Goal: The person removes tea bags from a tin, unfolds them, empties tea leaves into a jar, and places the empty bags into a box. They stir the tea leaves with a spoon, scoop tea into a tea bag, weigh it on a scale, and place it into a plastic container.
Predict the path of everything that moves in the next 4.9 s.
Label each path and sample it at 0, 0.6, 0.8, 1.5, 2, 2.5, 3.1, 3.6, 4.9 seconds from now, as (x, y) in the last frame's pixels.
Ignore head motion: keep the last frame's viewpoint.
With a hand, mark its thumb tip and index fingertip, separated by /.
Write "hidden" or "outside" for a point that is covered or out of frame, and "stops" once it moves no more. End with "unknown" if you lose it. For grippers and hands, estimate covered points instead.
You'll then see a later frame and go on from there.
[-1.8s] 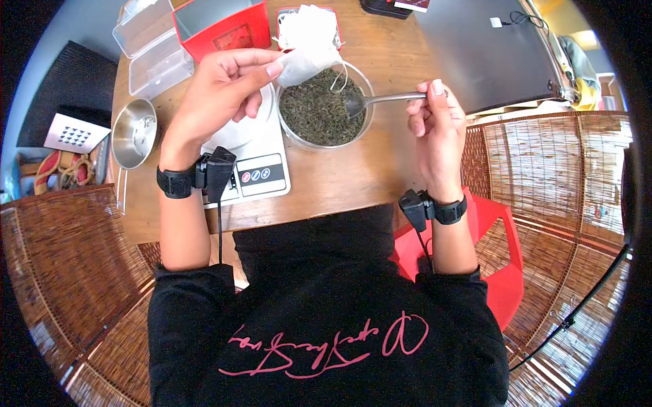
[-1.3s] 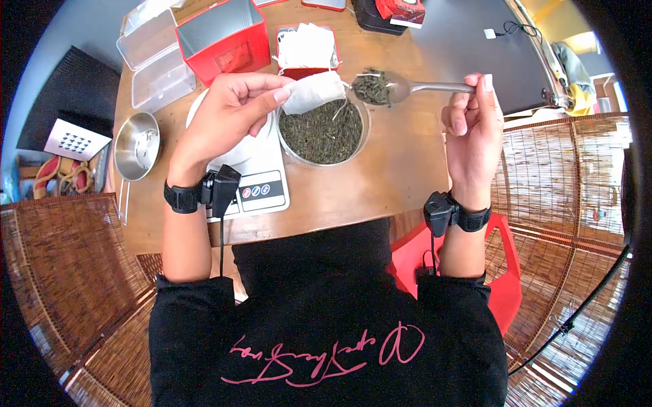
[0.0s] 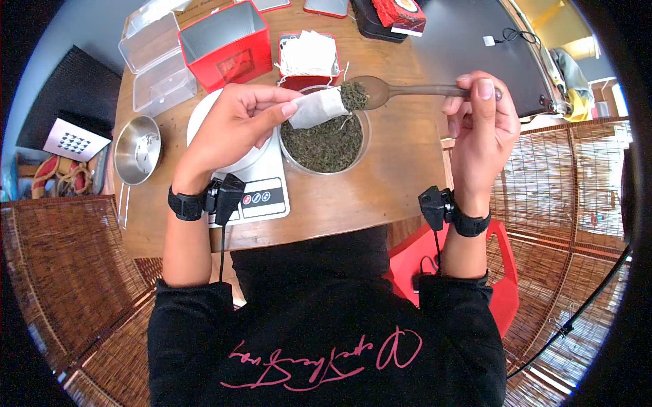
white drawstring tea bag: (318, 107) (318, 108) (320, 109) (316, 109) (314, 103) (315, 114) (307, 102) (299, 103) (312, 102)
long translucent brown spoon: (413, 90) (412, 97) (410, 99) (399, 90) (442, 92) (377, 121) (376, 113) (389, 107) (343, 143)
left hand: (294, 107)/(303, 104) (296, 108)/(305, 104) (296, 107)/(305, 104) (304, 125)/(310, 104) (302, 130)/(306, 104) (306, 136)/(311, 109) (302, 123)/(303, 101) (295, 122)/(301, 97) (308, 121)/(314, 102)
right hand: (487, 77)/(461, 76) (479, 82)/(455, 79) (469, 82)/(446, 79) (455, 76)/(434, 70) (514, 84)/(489, 76) (397, 76)/(388, 80) (382, 81)/(382, 72) (416, 80)/(415, 76) (359, 108)/(364, 77)

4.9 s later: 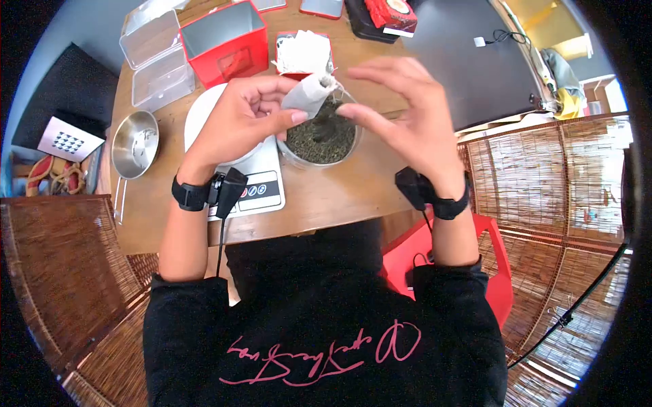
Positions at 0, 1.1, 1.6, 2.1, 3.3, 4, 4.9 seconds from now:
white drawstring tea bag: (309, 96) (299, 99) (293, 99) (285, 95) (256, 71) (234, 80) (221, 122)
left hand: (305, 113)/(311, 96) (309, 121)/(311, 94) (305, 131)/(318, 107) (301, 112)/(307, 113) (271, 85)/(274, 66) (241, 91)/(237, 80) (239, 220)/(242, 193)
right hand: (354, 100)/(358, 72) (331, 77)/(336, 74) (358, 50)/(355, 57) (355, 70)/(351, 70) (354, 121)/(348, 101) (425, 143)/(430, 127) (396, 162)/(399, 149)

